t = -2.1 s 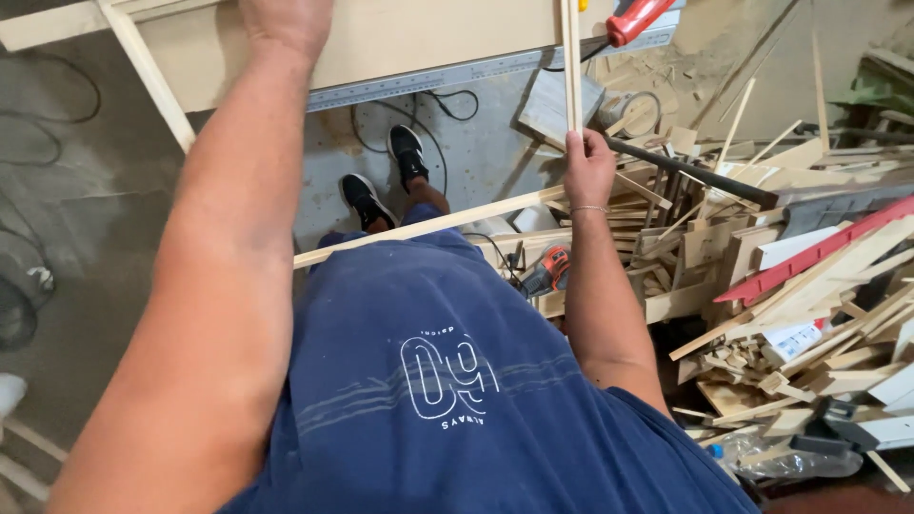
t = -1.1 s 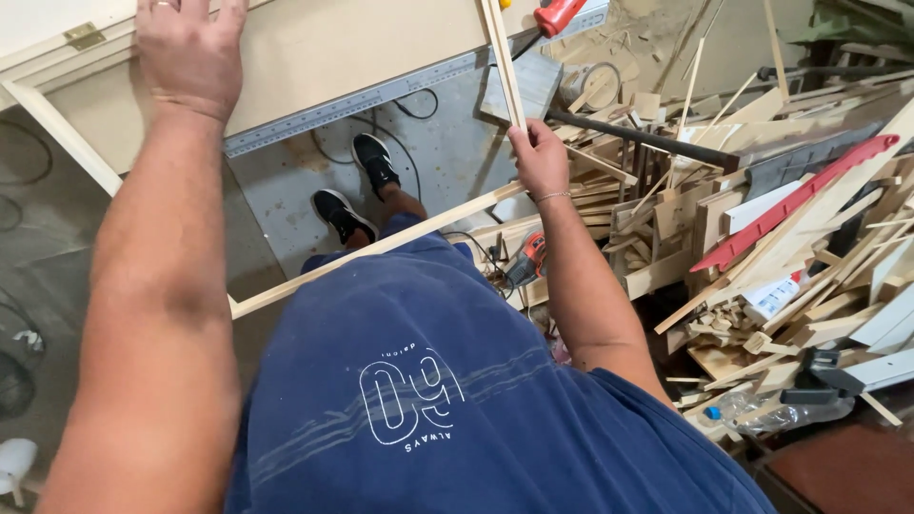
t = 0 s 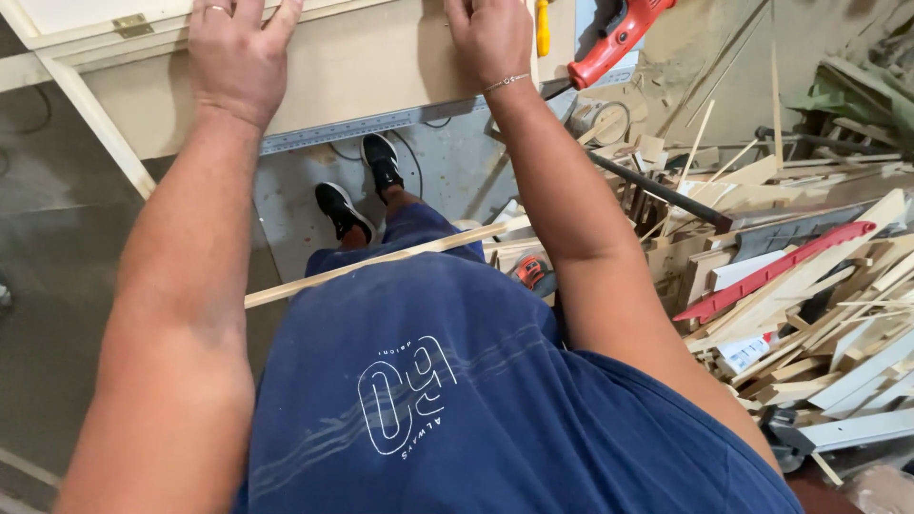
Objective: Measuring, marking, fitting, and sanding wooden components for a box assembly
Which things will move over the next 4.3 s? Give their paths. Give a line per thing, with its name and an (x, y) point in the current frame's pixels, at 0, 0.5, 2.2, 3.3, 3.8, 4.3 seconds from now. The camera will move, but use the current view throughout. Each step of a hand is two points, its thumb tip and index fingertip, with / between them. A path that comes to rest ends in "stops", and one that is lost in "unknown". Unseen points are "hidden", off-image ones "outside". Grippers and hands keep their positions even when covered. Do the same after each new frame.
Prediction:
left hand: (263, 16)/outside (270, 14)/outside outside unknown
right hand: outside/(475, 22) (444, 18)/outside unknown

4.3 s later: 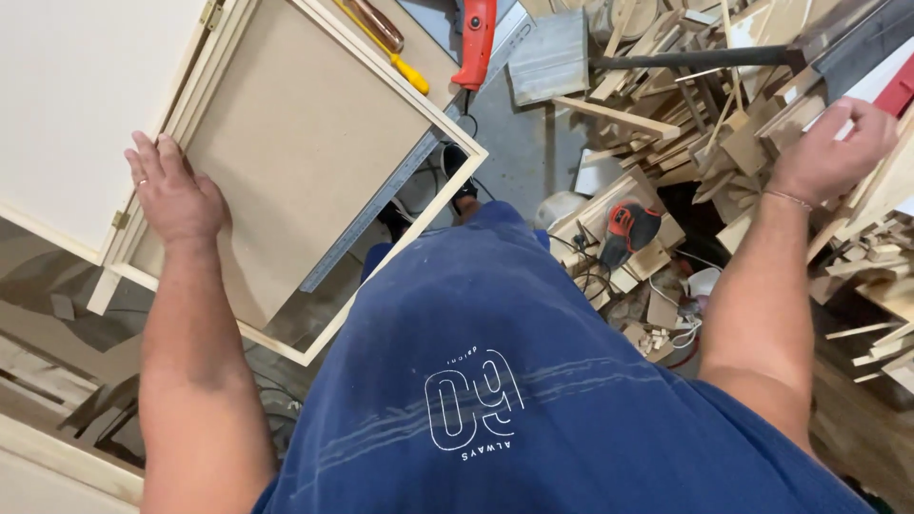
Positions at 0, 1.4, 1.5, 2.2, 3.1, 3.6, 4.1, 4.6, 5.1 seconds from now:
open rectangular wooden frame: (293, 171) (287, 180) (290, 187) (294, 220) (314, 225) (296, 226) (287, 233) (229, 224) (242, 242)
shallow white-panelled wooden box with hinges: (71, 93) (71, 93) (71, 93) (71, 93) (71, 93) (76, 239) (66, 208) (118, 137) (96, 177)
left hand: (197, 177)/(164, 136) (191, 173)/(157, 132) (193, 176)/(163, 137) (212, 198)/(192, 164) (211, 252)/(168, 244) (231, 161)/(186, 150) (221, 172)/(191, 153) (146, 147)/(155, 140) (183, 160)/(171, 144)
right hand: (852, 107)/(835, 114) (461, 128)/(468, 139) (464, 134)/(474, 149) (458, 158)/(465, 165) (439, 160)/(452, 157) (428, 159)/(440, 158) (429, 166)/(440, 167) (400, 226)/(412, 223) (415, 193)/(423, 213)

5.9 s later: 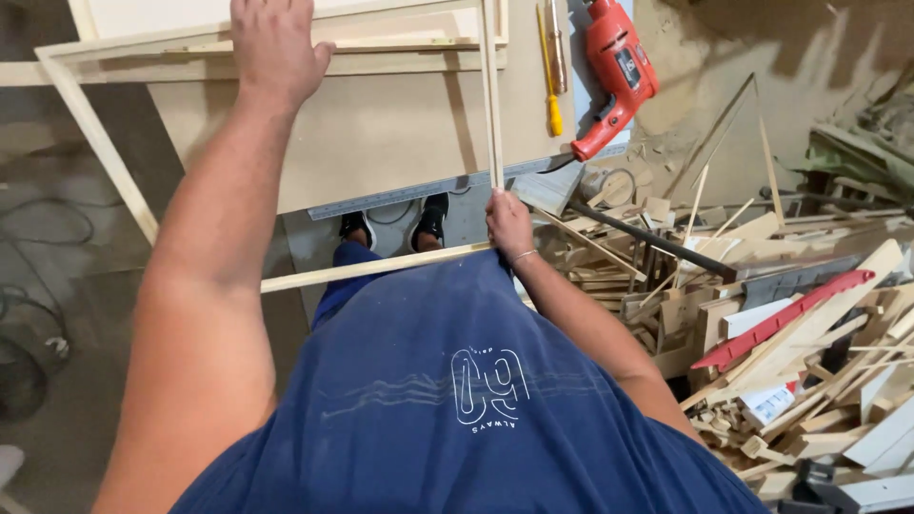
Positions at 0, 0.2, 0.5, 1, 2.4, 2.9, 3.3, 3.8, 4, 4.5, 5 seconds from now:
open rectangular wooden frame: (303, 146) (292, 96) (270, 69) (302, 45) (326, 38) stops
long flat wooden strip: (221, 69) (221, 69) (221, 69) (255, 67) (106, 181) (6, 208) outside (108, 170) (226, 167) (788, 364) (896, 436)
shallow white-panelled wooden box with hinges: (286, 17) outside stops
right hand: (498, 188)/(490, 211) (500, 161)/(489, 187) (494, 123)/(484, 151) (496, 98)/(510, 99) (367, 46)/(377, 52) (375, 77)/(380, 42) (258, 128)/(245, 85) (370, 199)/(390, 180) (427, 260)/(452, 254) (658, 416)/(688, 410) (785, 462)/(804, 462)

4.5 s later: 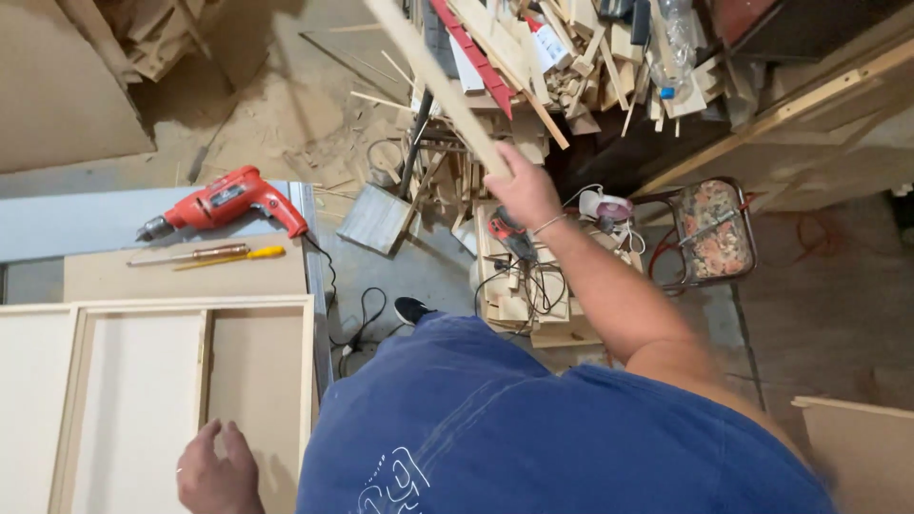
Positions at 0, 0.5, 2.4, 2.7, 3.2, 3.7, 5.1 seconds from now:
long flat wooden strip: (433, 79) outside hidden hidden hidden hidden hidden
left hand: (222, 426)/(213, 423) (277, 359)/(269, 361) (316, 397)/(310, 399) (320, 428)/(316, 429) (357, 458)/(351, 455) (423, 410)/(420, 409) (573, 446)/(565, 452)
right hand: (488, 179)/(488, 151) (549, 61)/(557, 39) outside (531, 66)/(516, 75) (540, 335)/(535, 327) (605, 370)/(607, 349) (657, 358)/(653, 362)

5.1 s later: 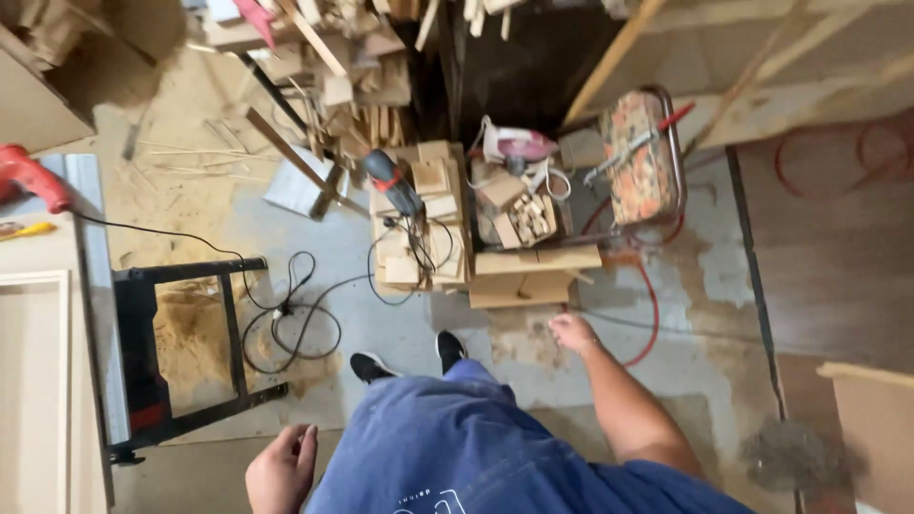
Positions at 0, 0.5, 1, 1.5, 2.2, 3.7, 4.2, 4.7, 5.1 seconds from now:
left hand: (313, 433)/(311, 438) (280, 441)/(280, 451) (185, 426)/(187, 432) (126, 398)/(125, 413) (174, 347)/(171, 357) (313, 290)/(313, 294) (310, 291)/(309, 295) (293, 307)/(291, 305) (285, 316)/(281, 315)
right hand: (549, 322)/(550, 326) (536, 312)/(537, 317) (460, 321)/(462, 321) (407, 324)/(412, 327) (409, 245)/(417, 241) (380, 211)/(393, 200) (380, 207)/(383, 215) (393, 201)/(399, 209) (395, 252)/(403, 262)

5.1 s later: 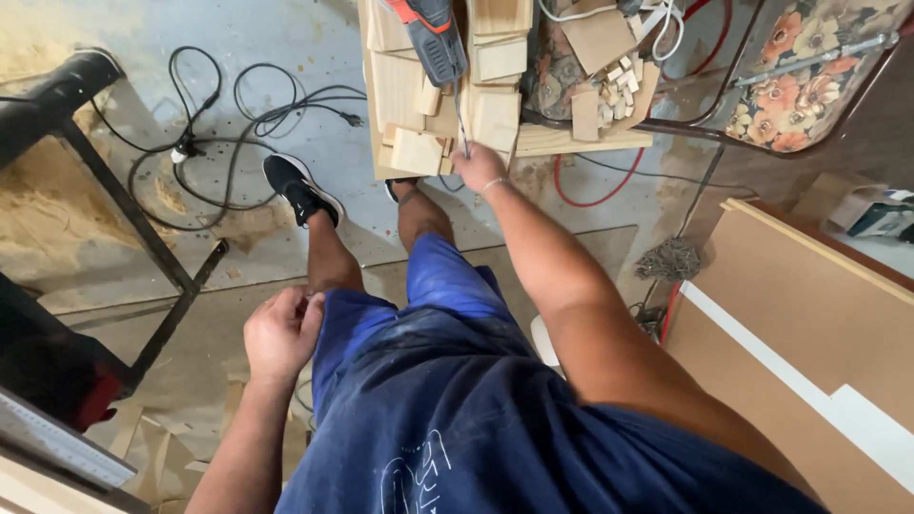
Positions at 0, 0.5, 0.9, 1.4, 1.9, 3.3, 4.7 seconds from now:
orange and grey orbital sander: (431, 29) (428, 19) outside outside (380, 90) (501, 189) (508, 188)
stack of small wooden boards: (388, 29) (388, 29) (388, 29) (388, 29) (388, 29) (412, 23) (378, 7)
thin metal hand tool: (463, 131) (443, 138) (443, 138) (443, 138) hidden hidden hidden
left hand: (321, 299)/(311, 294) (378, 221)/(375, 220) (367, 159)/(361, 165) (397, 108)/(387, 104) (330, 111)/(328, 118) (446, 12)/outside (411, 29)/outside
right hand: (452, 156)/(458, 167) (464, 75)/(454, 85) (456, 16)/(459, 9) outside (385, 132)/(389, 58) (500, 220)/(522, 179) (504, 219)/(530, 182)

